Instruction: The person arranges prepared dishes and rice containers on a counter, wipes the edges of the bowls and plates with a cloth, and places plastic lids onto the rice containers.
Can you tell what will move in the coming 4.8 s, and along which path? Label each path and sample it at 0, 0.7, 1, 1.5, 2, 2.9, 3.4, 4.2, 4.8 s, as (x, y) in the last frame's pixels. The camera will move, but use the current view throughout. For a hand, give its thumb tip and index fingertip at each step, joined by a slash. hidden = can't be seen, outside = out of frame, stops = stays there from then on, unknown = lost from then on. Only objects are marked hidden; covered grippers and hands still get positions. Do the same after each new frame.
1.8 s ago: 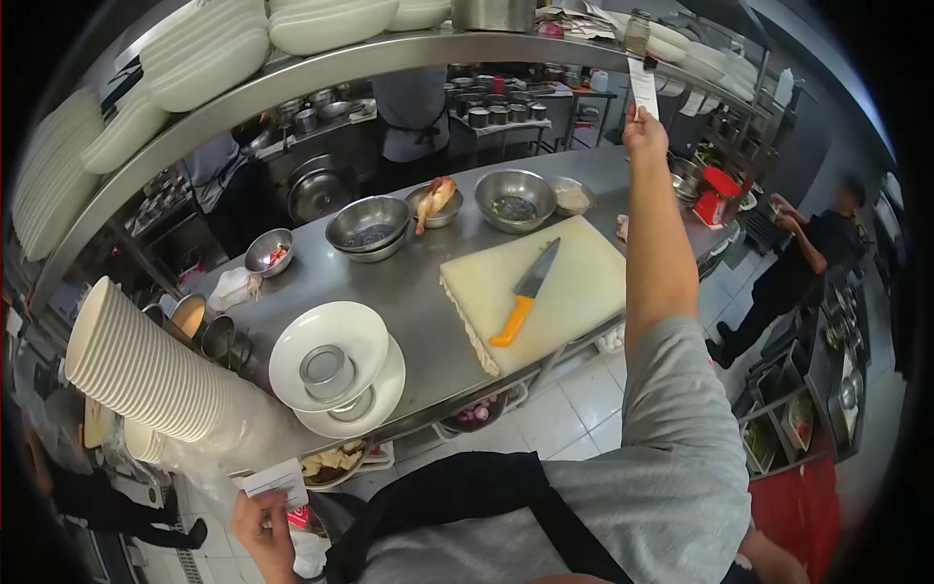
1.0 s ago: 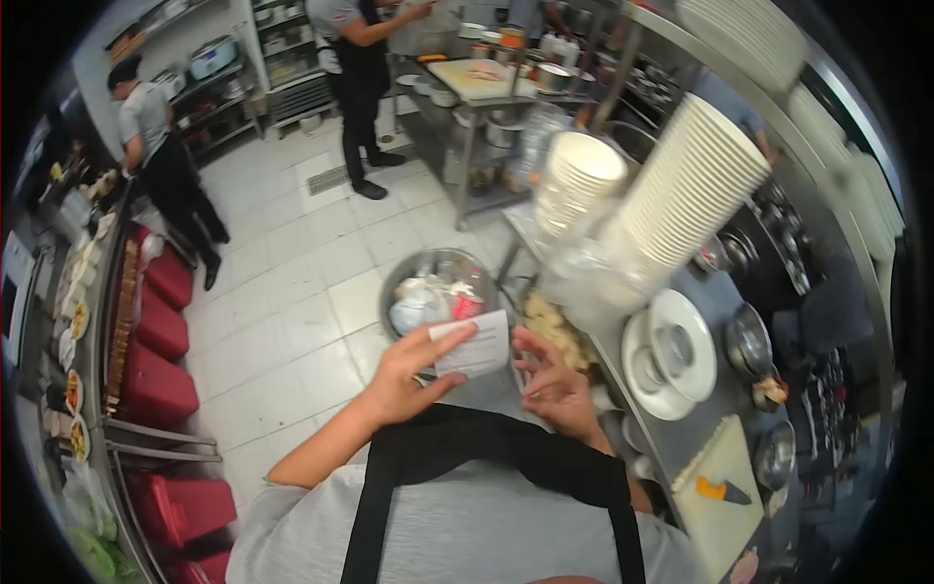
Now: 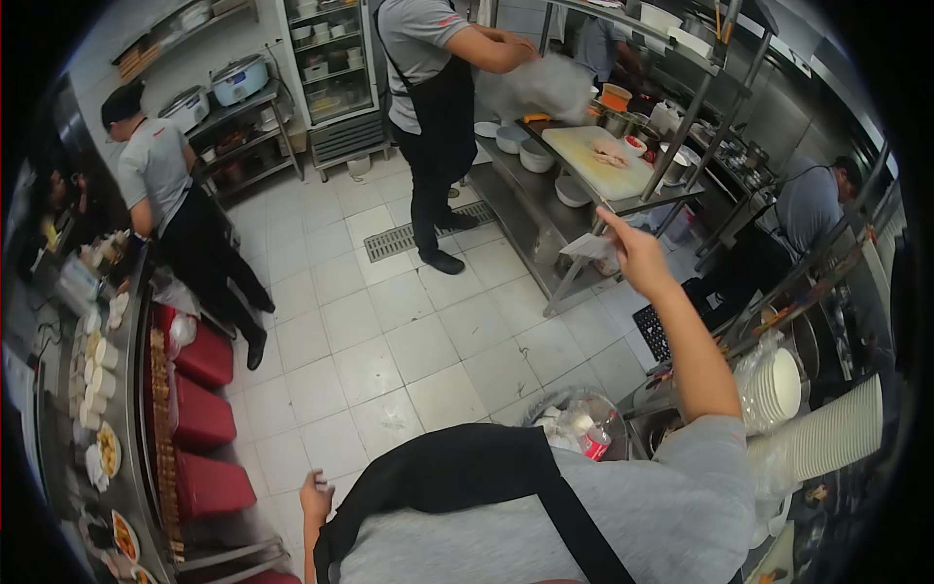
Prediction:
white paper order ticket: (587, 245) (633, 93) (638, 64) (649, 46) (649, 43) hidden hidden hidden hidden
left hand: (329, 488)/(321, 473) (311, 302)/(308, 297) (365, 317)/(362, 309) (391, 305)/(384, 300) (391, 322)/(384, 316) (322, 454)/(316, 462) (284, 470)/(284, 478) (117, 485)/(115, 489) (102, 458)/(98, 458)
right hand: (622, 251)/(602, 224) (635, 71)/(639, 72) (648, 55)/(652, 56) (652, 56)/(660, 49) (653, 44)/(658, 40) (336, 272)/(335, 271) (266, 307)/(270, 306) (94, 424)/(94, 425) (91, 436)/(92, 439)

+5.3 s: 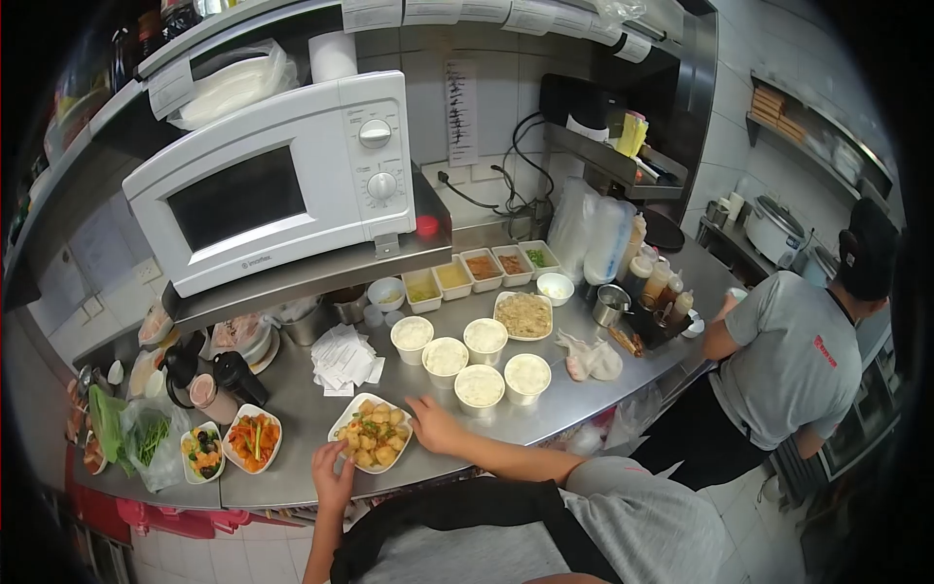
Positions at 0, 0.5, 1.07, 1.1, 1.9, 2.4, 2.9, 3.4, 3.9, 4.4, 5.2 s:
left hand: (350, 462)/(343, 443) (270, 490)/(263, 487) (218, 500)/(218, 502) (218, 497)/(217, 499) (250, 454)/(247, 446) (269, 482)/(260, 485) (325, 504)/(307, 508) (335, 505)/(319, 512) (351, 502)/(324, 519) (345, 495)/(323, 498) (371, 459)/(369, 456)
right hand: (412, 419)/(409, 401) (428, 414)/(426, 411) (434, 420)/(430, 415) (434, 419)/(430, 414) (450, 443)/(448, 430) (547, 406)/(533, 394) (594, 377)/(582, 373) (596, 375)/(585, 372) (607, 377)/(599, 371) (613, 353)/(615, 351) (614, 346)/(614, 339)

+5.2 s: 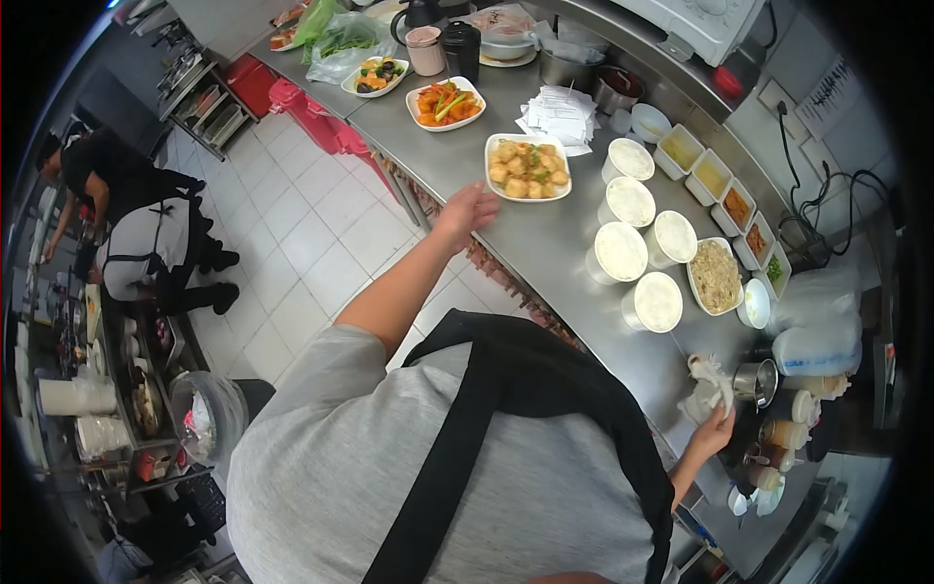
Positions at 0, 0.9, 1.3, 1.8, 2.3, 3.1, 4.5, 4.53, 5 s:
white dish of orange stir-fry: (445, 104) (445, 117) (439, 143) (435, 144) (428, 128) (416, 168) (428, 173) (430, 173) (440, 172)
white wiping cloth: (708, 388) (650, 344) (475, 221) (473, 217) (480, 230) (486, 219) (494, 226) stops
left hand: (478, 182)/(482, 182) (433, 137)/(438, 142) (430, 172)/(434, 173) (431, 170)/(439, 169) (403, 155)/(404, 162) (382, 166)/(391, 165) (394, 161)/(409, 160) (396, 161)/(410, 159) (408, 161)/(417, 162)
right hand: (719, 404)/(726, 401) (699, 304)/(689, 282) (466, 172)/(466, 156) (467, 174)/(465, 161) (511, 180)/(501, 177) (485, 166)/(471, 151) (474, 178)/(462, 175) (473, 179)/(462, 176) (480, 187)/(462, 185)

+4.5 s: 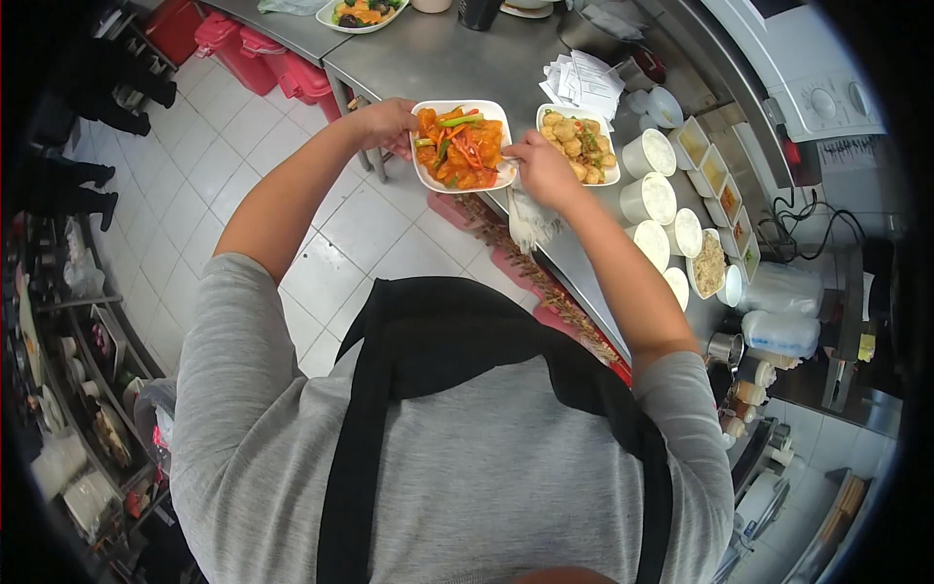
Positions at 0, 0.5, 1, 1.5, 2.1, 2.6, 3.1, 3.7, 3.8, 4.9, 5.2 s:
white dish of orange stir-fry: (461, 146) (469, 143) (469, 131) (465, 139) (463, 134) (468, 120) (452, 117) (670, 154) (687, 161) (730, 230) (722, 310)
white wiping cloth: (530, 213) (535, 218) (542, 218) (530, 201) (535, 224) (567, 219) stops
left hand: (419, 127)/(429, 123) (430, 127)/(435, 126) (430, 127)/(434, 123) (423, 133)/(430, 131) (419, 139)/(422, 132) (424, 132)/(426, 133) (425, 130)/(432, 126) (672, 141)/(666, 141) (689, 148)/(684, 148) (731, 207)/(727, 211) (733, 274)/(726, 281)
right hand: (523, 164)/(507, 157) (538, 179)/(515, 173) (563, 235)/(570, 222) (533, 149)/(519, 139) (558, 237)/(564, 227) (681, 193)/(680, 185) (738, 211)/(740, 210) (736, 216)/(732, 216) (731, 218)/(730, 220) (782, 257)/(760, 248) (743, 350)/(740, 330)

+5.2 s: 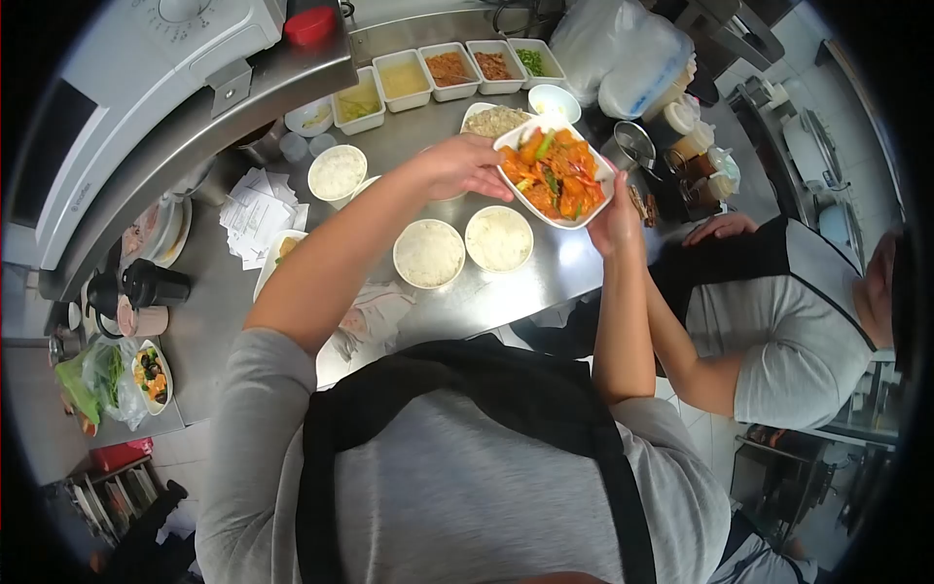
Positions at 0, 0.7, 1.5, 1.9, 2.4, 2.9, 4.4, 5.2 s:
white dish of orange stir-fry: (555, 172) (581, 206) (572, 230) stops
white dish of broccoli and mixed vegetables: (152, 375) (152, 375) (154, 375) (185, 382) (180, 388) (209, 334) (276, 302) (519, 318)
white wiping cloth: (371, 320) (371, 320) (371, 320) (371, 320) (371, 320) (374, 325) hidden (304, 270)
white paper cup of rice: (499, 239) (499, 239) (499, 239) (499, 239) (499, 239) (499, 239) (424, 226) (405, 225)
left hand: (502, 158)/(513, 162) (284, 317)/(293, 311) (170, 383)/(162, 383) (200, 415)/(190, 404) (192, 433)/(183, 416) (203, 395)/(198, 367) (245, 372)/(244, 335) (445, 270)/(459, 243)
right hand: (622, 172)/(595, 156) (633, 232)/(635, 230) (365, 355)/(351, 330) (337, 251)/(336, 255) (200, 291)/(169, 257) (374, 336)/(358, 316) (474, 217)/(473, 197) (547, 373)/(552, 338)

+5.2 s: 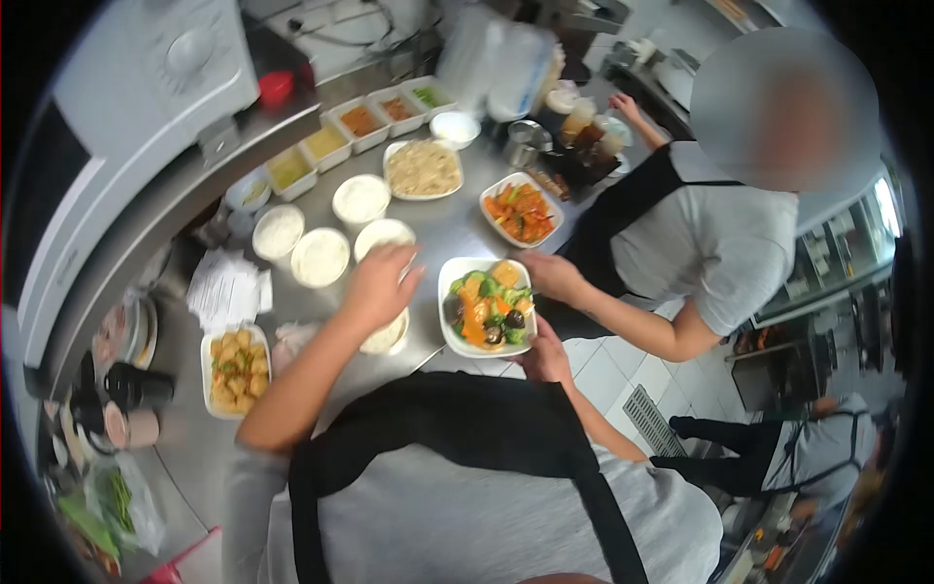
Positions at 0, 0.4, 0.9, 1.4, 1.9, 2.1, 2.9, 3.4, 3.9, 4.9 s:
white dish of fried tofu: (236, 369) (236, 369) (236, 369) (236, 369) (236, 369) (236, 369) (236, 369) (236, 369) (218, 409) (177, 448)
white dish of broccoli and mixed vegetables: (487, 307) (477, 276) (459, 249) stops
white paper cup of rice: (362, 201) (362, 201) (367, 192) (301, 286) (323, 350) (312, 342) stops
white paper cup of rice: (384, 238) (384, 238) (384, 238) (384, 238) (384, 238) (384, 238) (345, 240) (354, 243) (346, 249) (353, 231)
left hand: (418, 273)/(422, 248) (413, 263)/(403, 250) (375, 217)/(382, 169) (312, 327)/(310, 254) (345, 367)/(317, 314) (336, 368)/(297, 307) (294, 234)/(273, 202) (181, 367)/(163, 357) (210, 437)/(205, 429) (270, 267)/(289, 203)
right hand: (531, 337)/(522, 309) (511, 296)/(505, 279) (474, 324)/(472, 325) (441, 332)/(429, 327) (402, 327)/(393, 313) (414, 299)/(403, 283) (340, 252)/(336, 206) (349, 228)/(340, 197) (341, 265)/(334, 217) (352, 256)/(348, 210)

